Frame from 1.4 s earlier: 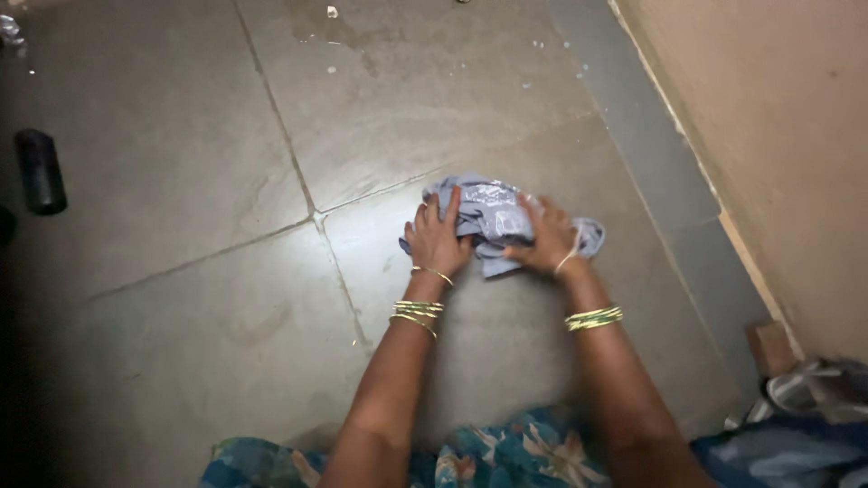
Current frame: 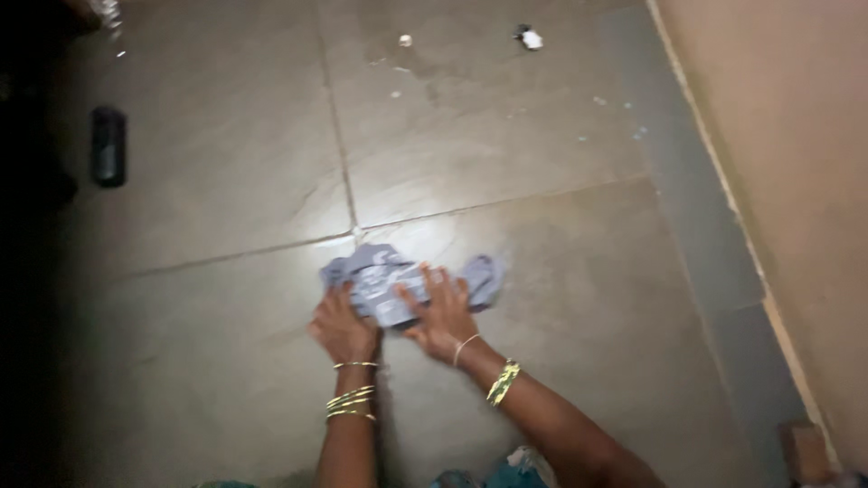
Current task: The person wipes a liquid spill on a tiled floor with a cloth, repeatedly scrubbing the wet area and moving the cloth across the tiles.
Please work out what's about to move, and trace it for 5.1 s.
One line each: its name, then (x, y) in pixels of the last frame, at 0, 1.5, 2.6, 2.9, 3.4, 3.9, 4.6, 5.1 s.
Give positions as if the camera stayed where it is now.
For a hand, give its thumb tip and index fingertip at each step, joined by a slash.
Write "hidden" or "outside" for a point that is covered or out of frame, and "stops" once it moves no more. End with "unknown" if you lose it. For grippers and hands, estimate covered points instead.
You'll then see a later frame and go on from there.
lavender printed cloth: (393, 285) (483, 242) (587, 303) (403, 291) (404, 263) (636, 260) (372, 118) (332, 286)
left hand: (358, 310)/(348, 282) (440, 256)/(450, 249) (526, 306)/(537, 296) (344, 273)/(357, 257) (348, 286)/(348, 258) (599, 319)/(594, 286) (399, 193)/(368, 179) (309, 268)/(292, 256)
right hand: (407, 331)/(398, 283) (514, 271)/(516, 227) (617, 325)/(631, 302) (435, 346)/(437, 311) (461, 264)/(434, 234) (643, 300)/(666, 311) (395, 182)/(381, 139) (390, 285)/(349, 280)

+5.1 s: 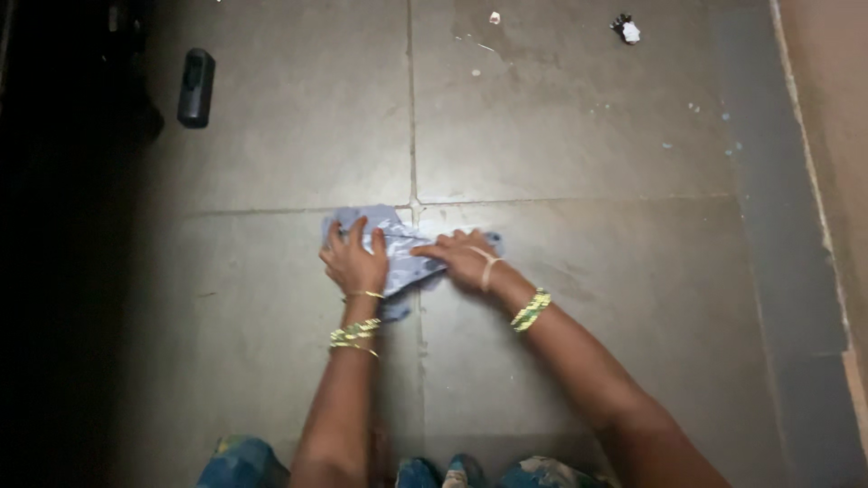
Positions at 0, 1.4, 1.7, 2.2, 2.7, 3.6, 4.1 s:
lavender printed cloth: (396, 253) (559, 167) (640, 201) (551, 240) (444, 247) (674, 438) (393, 270)
left hand: (378, 232)/(363, 219) (561, 267)/(546, 230) (581, 285)/(584, 238) (525, 323)/(514, 304) (507, 333)/(456, 306) (605, 393)/(601, 390) (383, 253)/(339, 255)
right hand: (452, 262)/(414, 250) (543, 203)/(556, 157) (590, 234)/(634, 208) (512, 278)/(534, 239) (441, 295)/(435, 249) (630, 402)/(669, 443) (399, 319)/(406, 280)

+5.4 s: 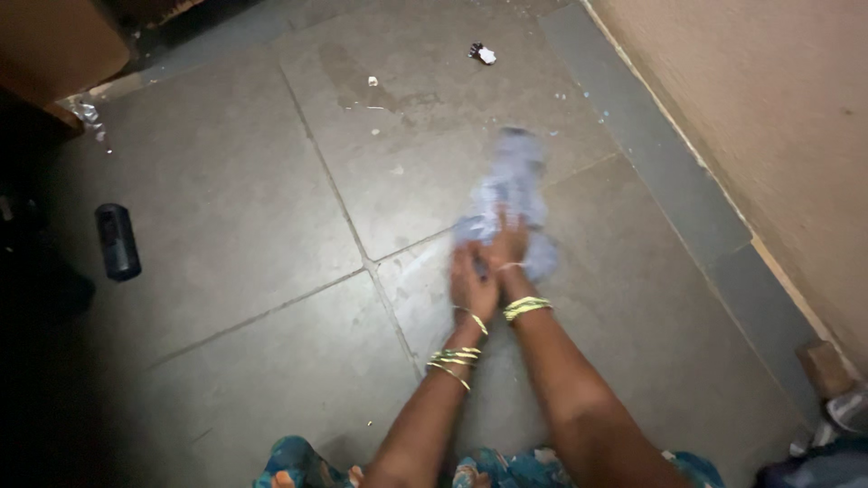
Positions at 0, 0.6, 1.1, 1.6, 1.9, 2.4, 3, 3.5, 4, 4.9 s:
lavender printed cloth: (507, 206) (437, 220) (688, 361) (421, 292) (408, 282) (569, 307) (426, 284) (595, 274) (618, 328) (397, 305)
left hand: (495, 258)/(473, 241) (452, 260)/(434, 244) (631, 391)/(625, 359) (428, 284)/(383, 270) (397, 274)/(388, 261) (556, 339)/(540, 303) (407, 302)/(388, 290) (568, 348)/(558, 296) (592, 340)/(579, 308) (366, 307)/(349, 299)
right hand: (474, 244)/(503, 204) (455, 258)/(441, 229) (638, 361)/(687, 365) (416, 347)/(428, 316) (430, 330)/(409, 308) (600, 328)/(610, 297) (448, 323)/(435, 277) (637, 277)/(637, 251) (608, 365)/(659, 356) (421, 364)/(427, 315)

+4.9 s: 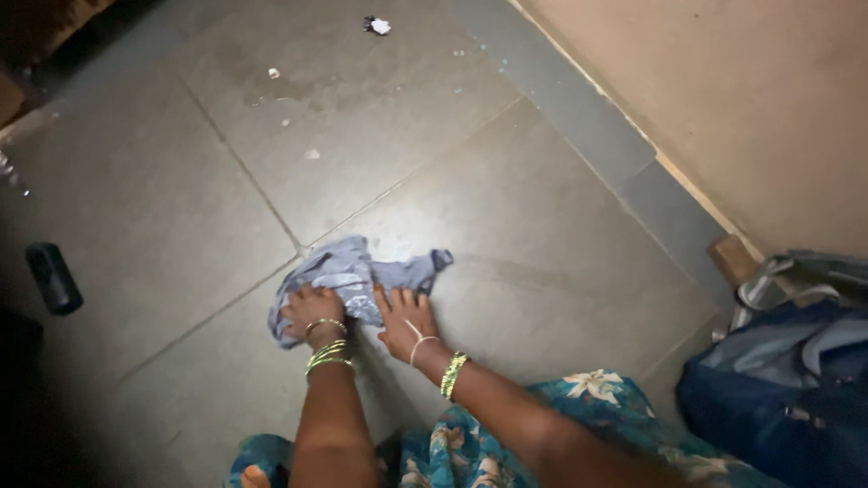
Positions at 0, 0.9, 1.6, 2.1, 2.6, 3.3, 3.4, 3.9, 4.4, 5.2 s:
lavender printed cloth: (353, 282) (505, 247) (371, 263) (460, 191) (484, 190) (523, 205) (521, 209) (508, 206) (408, 251) (586, 304)
left hand: (325, 290)/(308, 286) (479, 285)/(461, 266) (368, 288)/(337, 273) (487, 257)/(430, 212) (510, 239)/(458, 211) (526, 250)/(500, 212) (522, 250)/(499, 212) (491, 251)/(481, 204) (380, 267)/(374, 242) (531, 372)/(538, 316)
right hand: (383, 332)/(380, 285) (539, 275)/(546, 239) (418, 278)/(416, 244) (510, 190)/(497, 158) (524, 203)/(525, 169) (543, 244)/(568, 215) (540, 249)/(569, 219) (523, 246)/(548, 217) (427, 296)/(443, 258) (597, 324)/(614, 310)

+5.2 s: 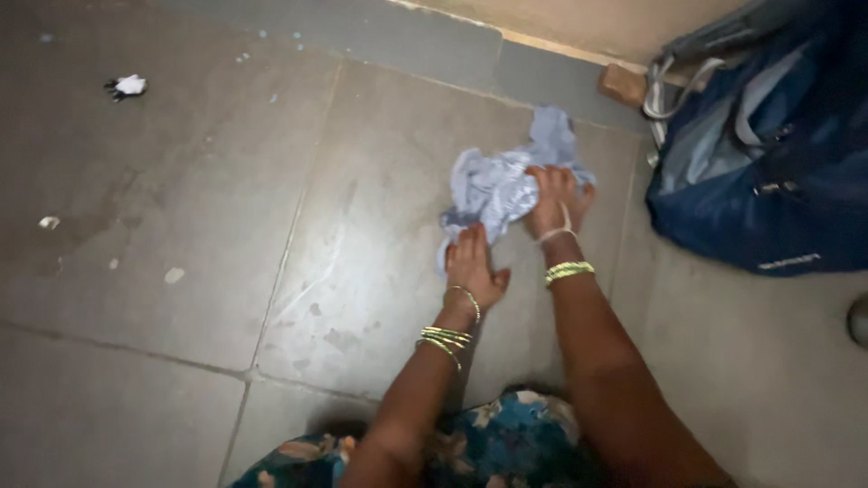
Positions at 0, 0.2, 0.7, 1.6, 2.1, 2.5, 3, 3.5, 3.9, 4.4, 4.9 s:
lavender printed cloth: (505, 186) (544, 239) (381, 262) (502, 231) (281, 251) (455, 181) (407, 232) (226, 304) (446, 189) (446, 150) (157, 157)
left hand: (504, 273)/(476, 224) (503, 289)/(508, 258) (328, 266)/(335, 253) (456, 275)/(447, 247) (218, 273)/(206, 273) (457, 270)/(426, 237) (367, 246)/(354, 239) (163, 314)/(143, 316) (429, 265)/(403, 224) (423, 230)/(400, 191) (182, 223)/(119, 208)
right hand: (525, 195)/(528, 173) (558, 259)/(581, 238) (394, 316)/(413, 276) (501, 264)/(530, 237) (323, 287)/(310, 239) (474, 185)/(481, 161) (407, 277)/(435, 248) (269, 342)/(260, 298) (465, 209)/(487, 181) (458, 177)/(484, 153) (206, 181)/(184, 132)

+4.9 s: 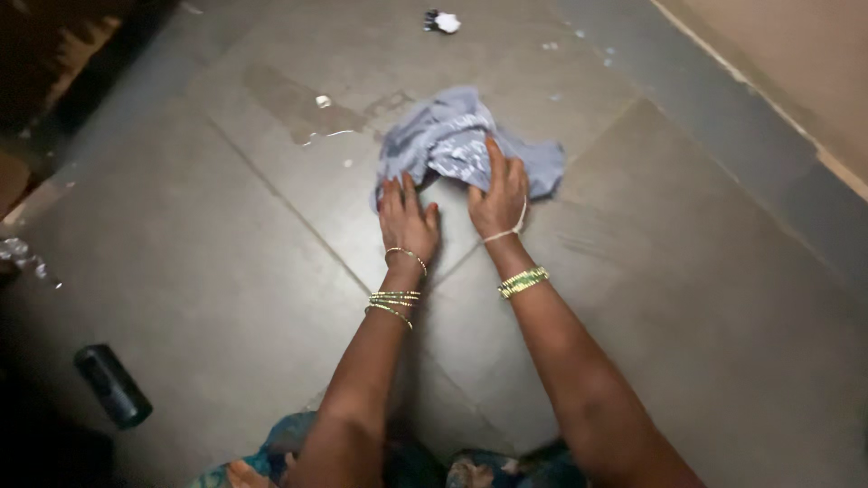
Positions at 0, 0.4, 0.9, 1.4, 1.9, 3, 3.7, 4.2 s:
lavender printed cloth: (454, 146) (378, 135) (416, 171) (652, 290) (407, 251) (557, 295) (710, 270) (694, 380)
left hand: (435, 205)/(403, 172) (403, 202)/(358, 173) (454, 243)/(414, 213) (590, 382)/(601, 349) (333, 264)/(328, 265) (503, 295)/(500, 294) (646, 355)/(652, 323) (603, 365)/(606, 367)
right hand: (476, 182)/(490, 138) (402, 173)/(389, 128) (448, 205)/(435, 170) (673, 327)/(691, 299) (426, 304)/(420, 265) (530, 338)/(558, 313) (722, 317)/(749, 288) (653, 409)/(704, 404)

